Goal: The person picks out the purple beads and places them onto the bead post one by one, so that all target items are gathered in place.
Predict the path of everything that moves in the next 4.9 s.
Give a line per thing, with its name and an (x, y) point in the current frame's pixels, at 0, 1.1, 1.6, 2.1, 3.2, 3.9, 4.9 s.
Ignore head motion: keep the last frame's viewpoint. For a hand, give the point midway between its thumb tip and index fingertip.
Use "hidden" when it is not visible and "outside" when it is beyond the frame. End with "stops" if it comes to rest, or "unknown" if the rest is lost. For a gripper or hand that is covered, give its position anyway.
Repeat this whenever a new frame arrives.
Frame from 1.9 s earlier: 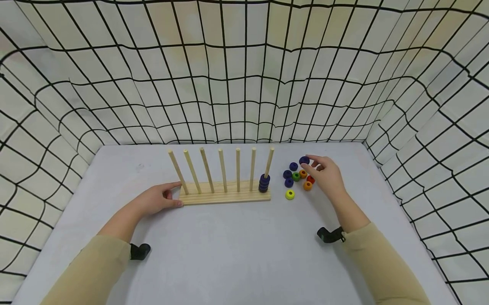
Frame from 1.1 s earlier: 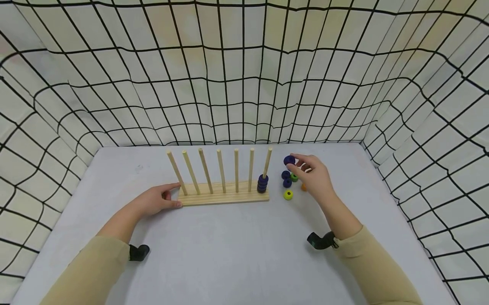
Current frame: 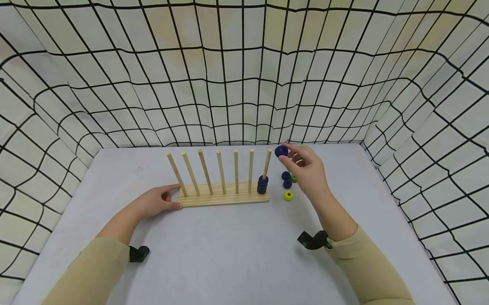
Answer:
purple bead: (281, 152) (273, 149) (271, 149) (270, 150) (270, 154) (268, 159) (267, 167)
right hand: (272, 152) (263, 149) (261, 149) (260, 150) (259, 154) (258, 158) (256, 166)

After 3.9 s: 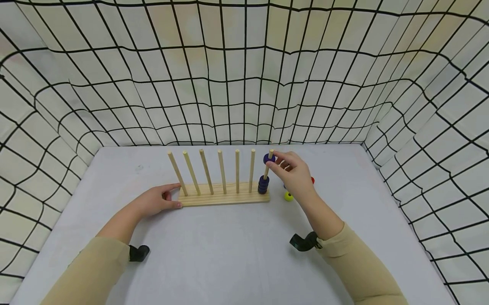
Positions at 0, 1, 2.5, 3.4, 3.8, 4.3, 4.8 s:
purple bead: (269, 158) (268, 166) (265, 176) stops
right hand: (260, 158) (257, 166) (255, 177) (272, 175) (283, 170) (288, 166) (285, 166)

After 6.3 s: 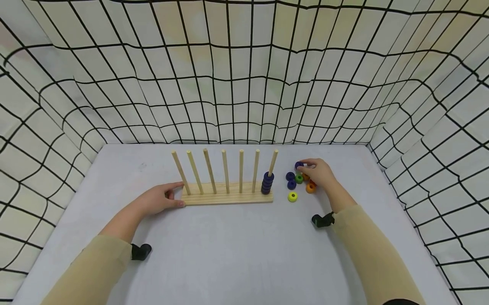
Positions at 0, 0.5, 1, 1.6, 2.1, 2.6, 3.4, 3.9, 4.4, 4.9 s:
purple bead: (299, 166) (302, 164) (297, 163) (290, 166) (290, 165) (290, 160) (286, 154) (282, 152) (278, 150) (276, 150)
right hand: (289, 165) (292, 162) (286, 161) (280, 164) (280, 164) (280, 159) (276, 154) (272, 151) (269, 149) (266, 149)

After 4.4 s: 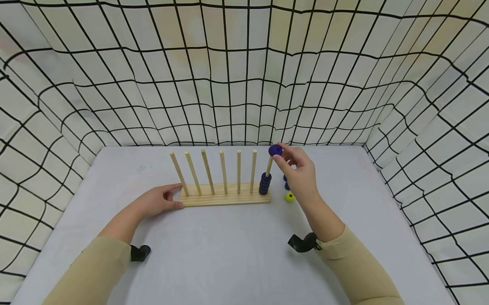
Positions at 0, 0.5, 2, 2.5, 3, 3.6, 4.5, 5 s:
purple bead: (275, 150) (273, 150) (272, 154) (271, 158) (270, 162) (269, 166) (267, 172) (267, 173)
right hand: (266, 150) (263, 150) (262, 153) (261, 157) (261, 161) (260, 166) (258, 172) (257, 173)

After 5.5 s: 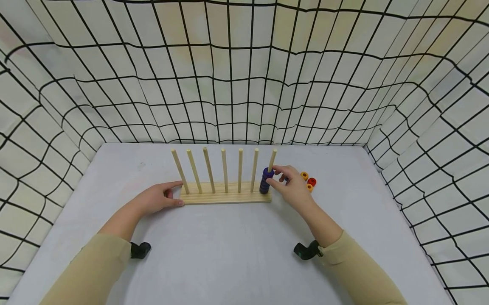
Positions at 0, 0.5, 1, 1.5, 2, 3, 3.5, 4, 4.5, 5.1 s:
purple bead: hidden hidden (289, 185) (289, 185) (289, 185) (289, 186) (290, 185) (291, 182) (288, 178) (286, 175)
right hand: (259, 174) (271, 175) (282, 178) (284, 183) (282, 184) (280, 186) (281, 185) (281, 182) (277, 179) (275, 175)

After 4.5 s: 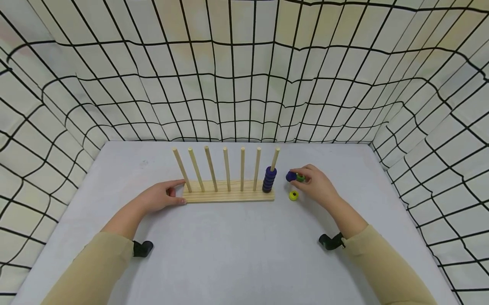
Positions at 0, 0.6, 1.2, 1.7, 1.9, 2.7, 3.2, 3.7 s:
purple bead: (291, 176) (289, 173) (289, 168) (289, 162) (289, 160) (290, 150) (284, 149) (281, 147)
right hand: (281, 177) (278, 174) (279, 168) (279, 162) (280, 160) (280, 150) (275, 149) (271, 147)

